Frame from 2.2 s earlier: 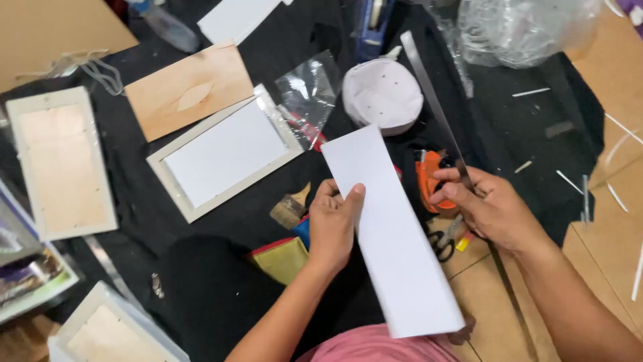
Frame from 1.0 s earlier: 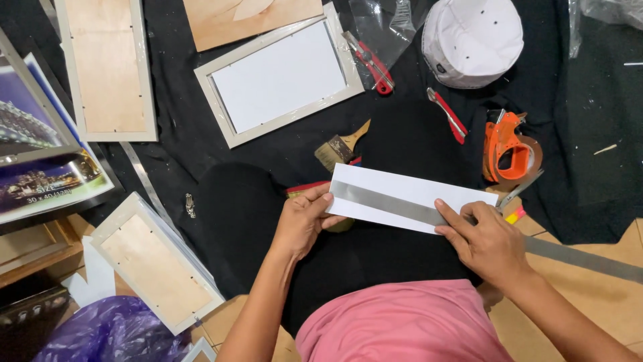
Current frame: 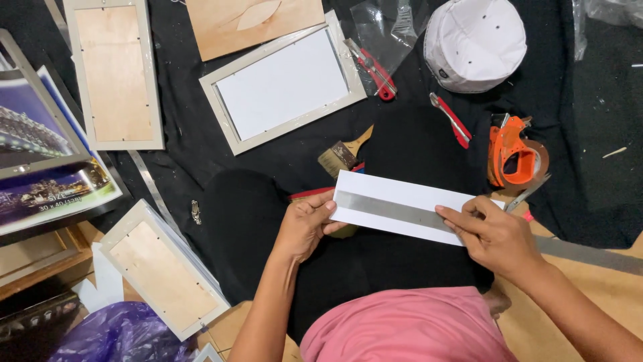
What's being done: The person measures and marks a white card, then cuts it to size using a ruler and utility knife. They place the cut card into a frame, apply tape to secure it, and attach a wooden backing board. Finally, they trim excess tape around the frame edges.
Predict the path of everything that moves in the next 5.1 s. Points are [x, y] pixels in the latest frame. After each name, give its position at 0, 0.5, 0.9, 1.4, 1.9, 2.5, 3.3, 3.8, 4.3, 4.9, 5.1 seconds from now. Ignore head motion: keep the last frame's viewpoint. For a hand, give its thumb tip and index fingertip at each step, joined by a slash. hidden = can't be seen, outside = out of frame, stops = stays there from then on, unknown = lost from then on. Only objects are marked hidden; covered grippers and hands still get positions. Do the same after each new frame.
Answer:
white card: [417, 209] [415, 208] [415, 213] [399, 208] [414, 199] [409, 202] [409, 202] [402, 201] [406, 203] stops
long steel ruler: [498, 234] [495, 234] [496, 233] [481, 230] [491, 214] [490, 214] [488, 219] [486, 216] [489, 220] stops
gray pen with blue end: outside outside outside outside [593, 206] [477, 227] [591, 159] [568, 74] [579, 123] [469, 198] [473, 200]
left hand: [332, 204]/[343, 194] [331, 205]/[341, 195] [331, 205]/[338, 196] [318, 198]/[325, 191] [327, 195]/[331, 187] [325, 204]/[334, 194] [323, 203]/[332, 192] [319, 199]/[321, 188] [319, 200]/[323, 190] stops
right hand: [456, 222]/[440, 210] [452, 221]/[443, 206] [592, 162]/[587, 149] [642, 211]/outside unknown

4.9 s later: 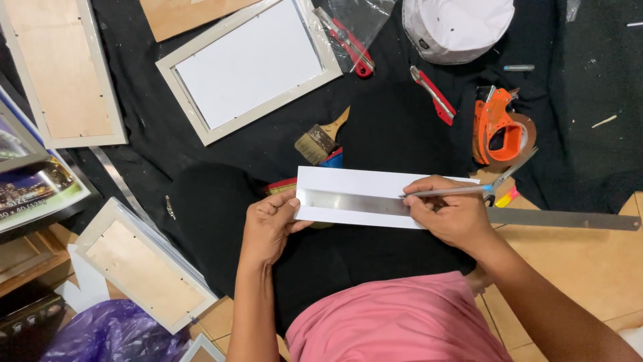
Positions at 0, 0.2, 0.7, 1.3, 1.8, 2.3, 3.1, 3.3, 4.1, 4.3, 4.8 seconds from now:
white card: [385, 199] [385, 200] [383, 198] [381, 198] [381, 198] [382, 198] [382, 199] [382, 200] [381, 197] [382, 195] [419, 159]
long steel ruler: [468, 211] [470, 214] [459, 214] [458, 213] [467, 211] [469, 212] [469, 213] [468, 212] [464, 212] [456, 207] [537, 173]
gray pen with blue end: [448, 191] [451, 195] [440, 222] [436, 227] [444, 194] [439, 192] [436, 195] [443, 201] [436, 223] [451, 222] [586, 220]
left hand: [293, 201]/[297, 190] [294, 202]/[298, 190] [292, 202]/[300, 190] [292, 204]/[301, 191] [291, 202]/[296, 191] [290, 201]/[295, 190] [290, 203]/[295, 191] [290, 202]/[295, 190] [290, 201]/[295, 188] [291, 199]/[295, 186] [393, 158]/[395, 145]
right hand: [411, 200]/[406, 195] [416, 197]/[407, 196] [414, 215]/[412, 203] [413, 223]/[408, 209] [410, 199]/[405, 196] [407, 197]/[402, 197] [405, 198]/[400, 198] [408, 200]/[403, 201] [411, 213]/[407, 205] [421, 215]/[426, 198] [564, 205]/[588, 200]

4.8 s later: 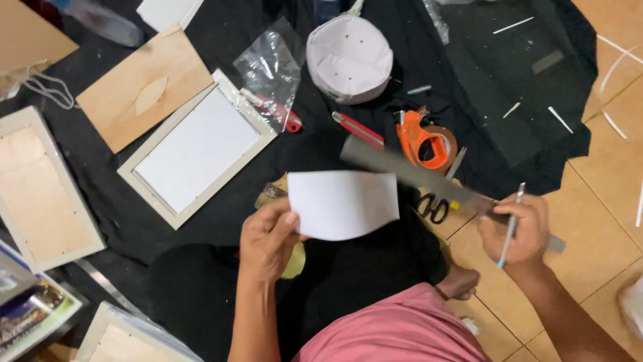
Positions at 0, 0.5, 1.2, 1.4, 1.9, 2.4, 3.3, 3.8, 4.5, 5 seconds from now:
white card: [344, 204] [489, 95] [519, 77] [519, 77] [519, 77] [519, 77] [508, 69] stops
long steel ruler: [452, 192] [568, 94] [509, 112] [509, 112] [509, 112] [509, 112] [475, 128] [478, 127] [489, 121] [491, 121]
gray pen with blue end: [511, 225] [548, 178] [487, 141] stops
large red utility knife: [274, 111] [274, 111] [274, 111] [274, 111] [274, 96] [421, 146] [454, 189] [457, 189] [546, 118] [523, 96]
left hand: [295, 216]/[302, 203] [467, 77]/[460, 71] [312, 100]/[292, 85] [264, 141]/[245, 129] [247, 196]/[230, 183] [362, 131]/[351, 106] [469, 107]/[474, 76] [492, 108]/[492, 58] stops
right hand: [488, 216]/[500, 208] [537, 159]/[557, 157] [391, 146]/[388, 138] [339, 125]/[335, 121] [296, 115]/[296, 92] [437, 151]/[440, 144] [457, 192]/[469, 190] [461, 188]/[470, 191] [531, 113]/[552, 111] [513, 89]/[537, 85]

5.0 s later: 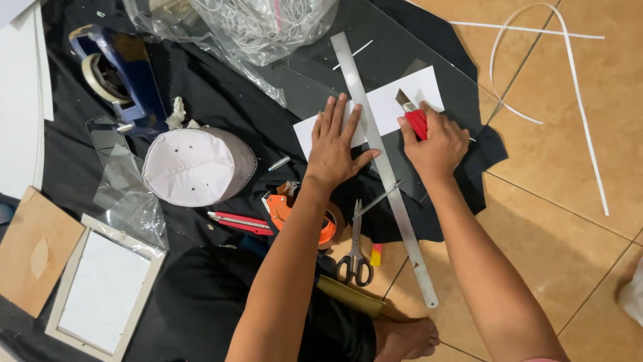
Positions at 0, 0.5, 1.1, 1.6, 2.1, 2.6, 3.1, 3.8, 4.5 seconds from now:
white card: [370, 114] [370, 114] [370, 114] [370, 114] [370, 114] [370, 114] [370, 114] [370, 114] [327, 144]
long steel ruler: [385, 170] [389, 171] [387, 171] [387, 172] [387, 172] [385, 168] [385, 168] [385, 168] [418, 176]
large red utility knife: [415, 120] [419, 120] [418, 122] [419, 123] [418, 122] [388, 119] [380, 122] [417, 150] [431, 200]
left hand: [382, 153]/[359, 104] [383, 153]/[361, 105] [387, 160]/[363, 104] [387, 161]/[362, 105] [388, 160]/[363, 104] [387, 158]/[361, 103] [382, 155]/[363, 101] [388, 154]/[363, 101] [319, 163]/[316, 158]
right hand: [399, 120]/[423, 104] [404, 118]/[426, 105] [403, 119]/[426, 106] [404, 120]/[427, 107] [407, 120]/[427, 106] [387, 130]/[389, 101] [382, 135]/[381, 106] [404, 155]/[419, 127] [424, 214]/[438, 201]

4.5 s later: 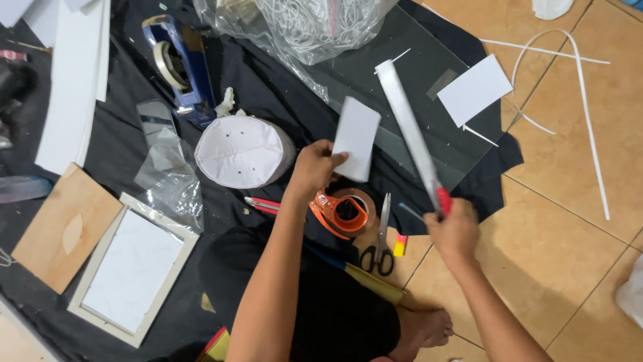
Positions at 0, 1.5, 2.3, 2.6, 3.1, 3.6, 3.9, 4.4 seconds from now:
white card: [356, 139] [396, 111] stops
long steel ruler: [430, 181] [417, 194] [415, 188] stops
large red utility knife: [443, 201] [430, 213] [425, 138] [425, 137] [428, 134] [428, 135] [428, 136] [436, 129]
left hand: [346, 156]/[342, 153] [393, 156]/[386, 138] [403, 155]/[379, 102] [402, 155]/[383, 103] [403, 153]/[385, 101] unknown
right hand: [434, 217]/[448, 205] [418, 208]/[435, 209] [420, 135]/[427, 129] [421, 136]/[429, 129] [419, 136]/[430, 127] [419, 137]/[431, 129] [420, 137]/[431, 128] [423, 132]/[436, 119]

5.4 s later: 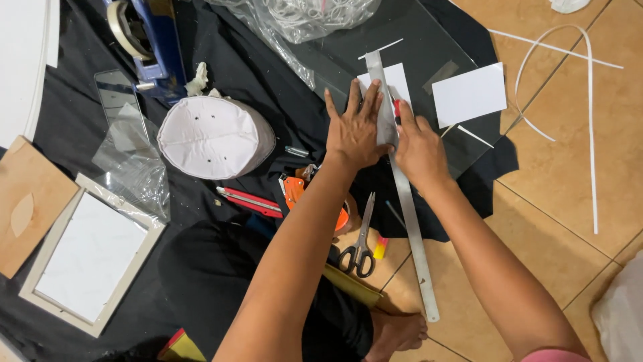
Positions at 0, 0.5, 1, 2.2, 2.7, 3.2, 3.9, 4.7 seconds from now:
white card: [386, 107] [386, 107] [386, 107] [452, 117] outside outside [66, 357] [99, 315]
long steel ruler: [403, 187] [403, 187] [403, 187] [541, 217] [159, 358] [159, 358] [159, 358] hidden
large red utility knife: [398, 111] [417, 180] [489, 118] [489, 118] hidden hidden hidden hidden
narrow white card strip: hidden [374, 103] [374, 103] [291, 211] [191, 284] stops
left hand: [388, 147]/[378, 93] [394, 149]/[382, 93] [386, 141]/[358, 103] [280, 246]/[266, 245] [127, 332]/[129, 282] [143, 302]/[151, 296] [122, 301]/[129, 276] [130, 285]/[130, 285]
right hand: [400, 128]/[400, 101] [421, 199]/[420, 176] [407, 157]/[426, 135] [527, 126]/[524, 119] [158, 298]/[156, 295] [142, 300]/[132, 299] [123, 294]/[119, 297] [151, 277]/[151, 267]

